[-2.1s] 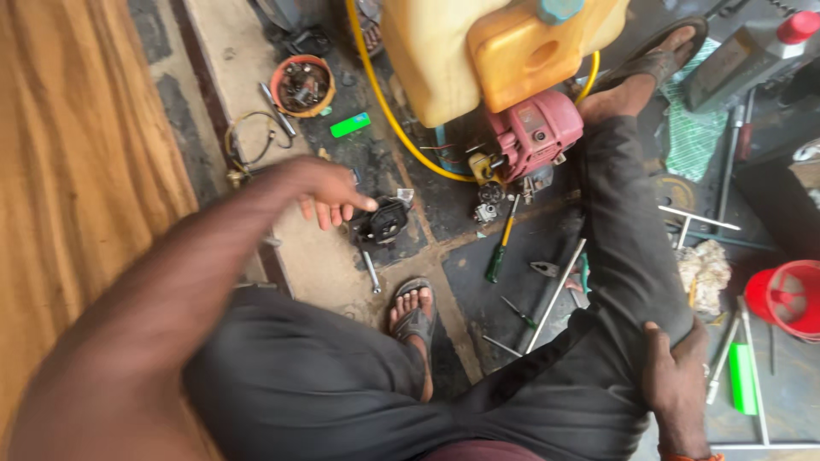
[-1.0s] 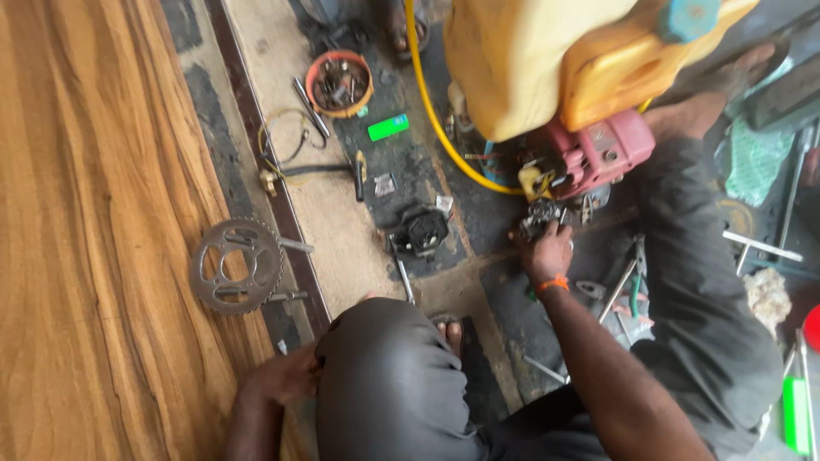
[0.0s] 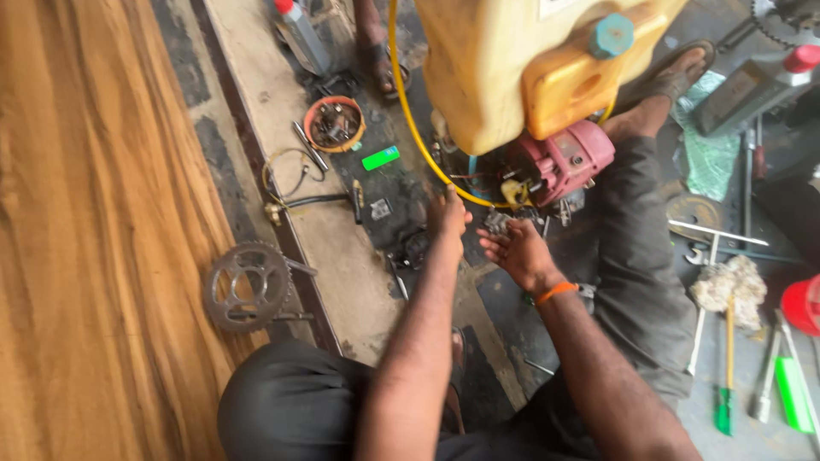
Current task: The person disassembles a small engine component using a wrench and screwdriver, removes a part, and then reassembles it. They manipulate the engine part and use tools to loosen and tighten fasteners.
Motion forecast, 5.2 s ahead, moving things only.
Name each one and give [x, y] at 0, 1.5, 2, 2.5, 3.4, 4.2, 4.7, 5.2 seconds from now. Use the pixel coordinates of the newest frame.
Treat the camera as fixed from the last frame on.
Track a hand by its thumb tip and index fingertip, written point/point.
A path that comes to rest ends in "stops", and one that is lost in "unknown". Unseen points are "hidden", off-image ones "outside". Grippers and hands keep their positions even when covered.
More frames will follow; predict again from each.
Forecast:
small metal carburetor: [498, 224] [457, 219] [459, 217] [464, 221] [468, 221] [472, 219] [475, 208] [471, 216]
yellow-shaft screwdriver with dark green handle: [533, 261] [533, 261] [533, 261] [538, 264] [543, 302] [510, 281] [504, 262] [512, 264]
left hand: [452, 181]/[460, 200] [440, 197]/[450, 202] [443, 195]/[454, 203] [447, 198]/[461, 206] [456, 196]/[466, 207] [459, 195]/[470, 207] [468, 190]/[477, 201] [448, 194]/[471, 205]
right hand: [512, 223]/[501, 229] [664, 344]/[669, 337] [574, 286]/[574, 280] [527, 280]/[548, 279] [555, 327]/[557, 310] [511, 297]/[515, 288] [506, 285]/[512, 269] [514, 292]/[524, 274]

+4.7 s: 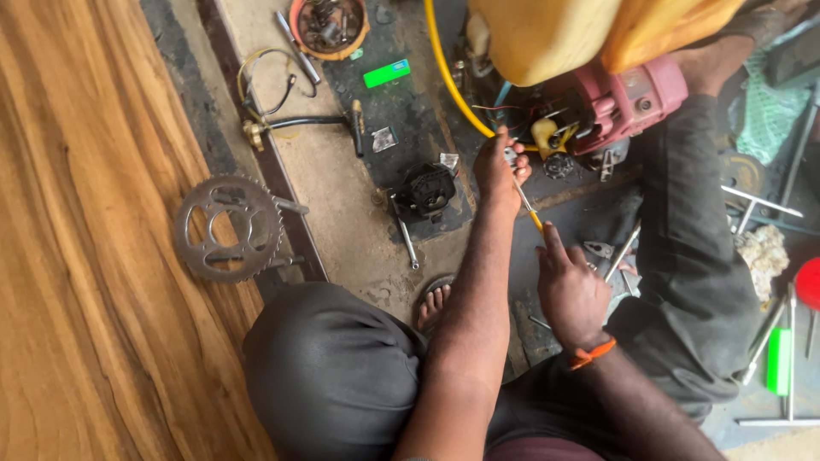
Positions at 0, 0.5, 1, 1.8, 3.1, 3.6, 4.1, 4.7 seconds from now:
small metal carburetor: [509, 156] [502, 165] [505, 166] [506, 171] [498, 170] [499, 171] [501, 170] [497, 164]
yellow-shaft screwdriver with dark green handle: [539, 224] [548, 227] [557, 238] [552, 241] [601, 204] [554, 236] [554, 235] [545, 223]
left hand: [499, 133]/[506, 147] [475, 136]/[500, 152] [465, 145]/[504, 154] [475, 143]/[502, 155] [466, 148]/[492, 158] [470, 145]/[493, 157] [475, 143]/[495, 157] [481, 141]/[490, 155]
right hand: [545, 253]/[551, 234] [554, 263]/[564, 241] [567, 254]/[579, 240] [563, 253]/[555, 247] [602, 224]/[594, 217] [566, 258]/[553, 249] [564, 253]/[552, 246] [562, 247]/[562, 239]

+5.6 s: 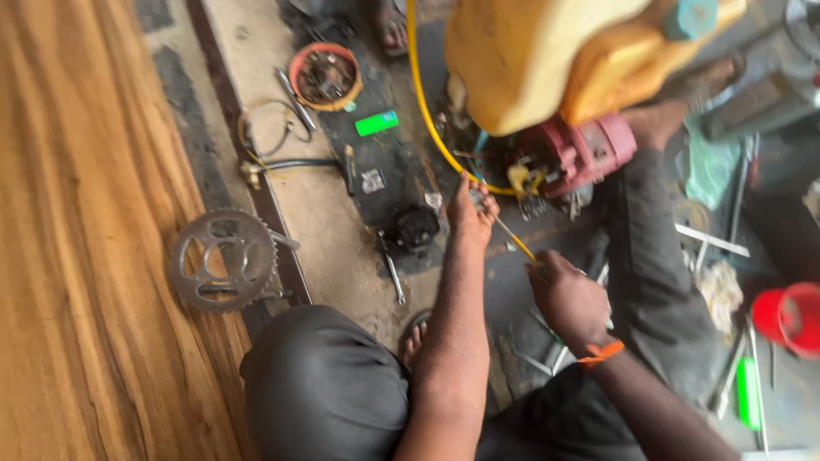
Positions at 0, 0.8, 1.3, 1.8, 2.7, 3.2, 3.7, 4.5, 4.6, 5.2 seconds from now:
yellow-shaft screwdriver with dark green handle: [529, 255] [535, 248] [545, 253] [553, 254] [545, 260] [542, 260] [528, 271] [524, 270] [528, 270] [537, 265]
right hand: [542, 264]/[548, 252] [550, 259]/[556, 249] [555, 266]/[564, 246] [558, 259]/[557, 264] [553, 266]/[548, 261] [551, 268]/[549, 263] [531, 285]/[527, 275] [538, 280]/[522, 278] [542, 283]/[530, 274] [543, 278]/[539, 269]

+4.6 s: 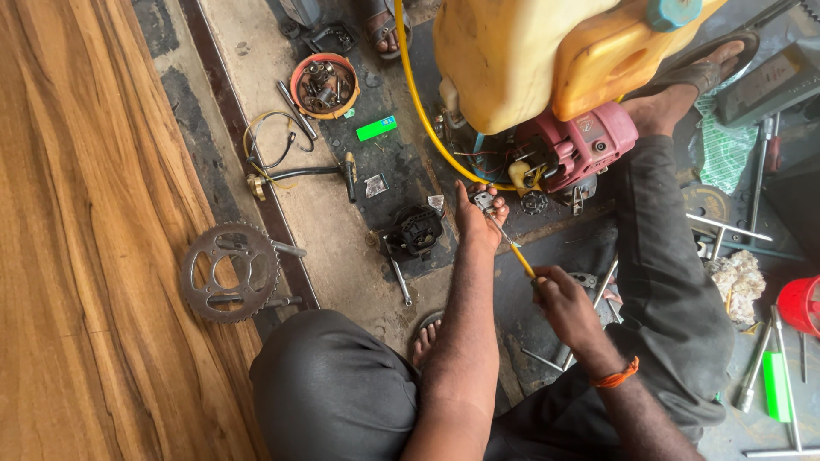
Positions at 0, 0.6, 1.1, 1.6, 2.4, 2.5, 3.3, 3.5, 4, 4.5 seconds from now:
right hand: [542, 280]/[531, 271] [543, 275]/[540, 266] [544, 275]/[554, 258] [538, 278]/[537, 263] [540, 276]/[528, 270] [542, 274]/[526, 268] [538, 277]/[542, 264] [535, 276]/[537, 264] [530, 277]/[534, 265] [530, 278]/[522, 268]

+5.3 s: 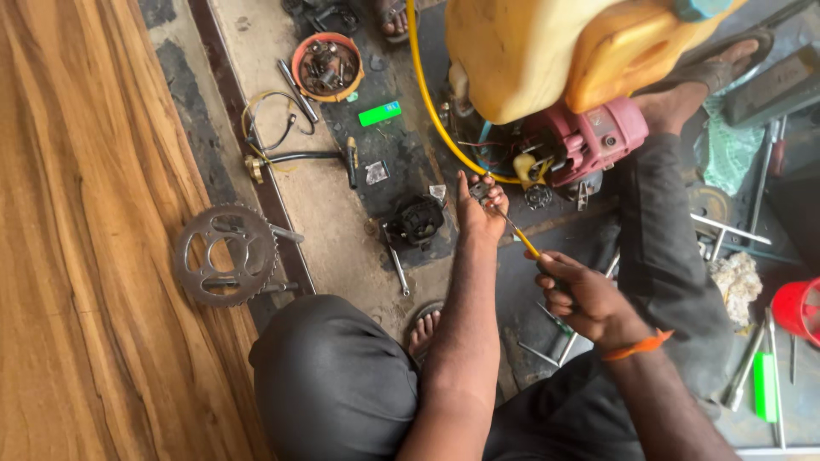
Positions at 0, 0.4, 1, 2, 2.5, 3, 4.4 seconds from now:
small metal carburetor: [480, 192] [483, 191] [483, 194] [484, 194] [467, 185] [476, 203] [503, 208]
yellow-shaft screwdriver with dark green handle: [533, 251] [539, 251] [544, 250] [550, 246] [517, 232] [528, 244] hidden
left hand: [457, 170]/[474, 177] [457, 173]/[478, 180] [457, 173]/[479, 181] [456, 175]/[477, 182] [456, 160]/[469, 175] [455, 184]/[478, 198] [488, 192]/[497, 204]
right hand: [539, 257]/[533, 253] [546, 259]/[537, 252] [550, 259]/[561, 248] [556, 251]/[573, 239] [544, 262]/[567, 246] [555, 279]/[559, 268] [525, 212]/[519, 213]

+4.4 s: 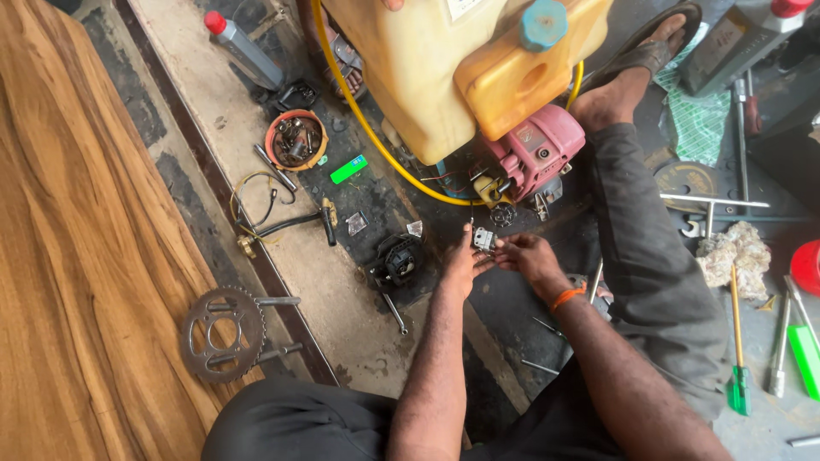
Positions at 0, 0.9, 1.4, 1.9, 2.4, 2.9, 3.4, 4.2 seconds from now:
small metal carburetor: [483, 239] [485, 244] [485, 245] [487, 244] [483, 244] [482, 240] [485, 248] [494, 256]
tiny brass carburetor part: hidden hidden hidden hidden hidden [507, 238] [509, 257] [414, 198]
left hand: [466, 227]/[481, 235] [493, 243]/[490, 241] [488, 243]/[488, 244] [492, 239]/[493, 240] [483, 236]/[486, 237] [481, 234]/[485, 234] [487, 240]/[490, 241] [494, 244]/[500, 247]
right hand: [501, 241]/[497, 243] [505, 246]/[505, 248] [505, 241]/[498, 247] [503, 237]/[500, 244] [498, 250]/[500, 238] [509, 236]/[505, 229] [509, 263]/[514, 249] [422, 208]/[423, 198]

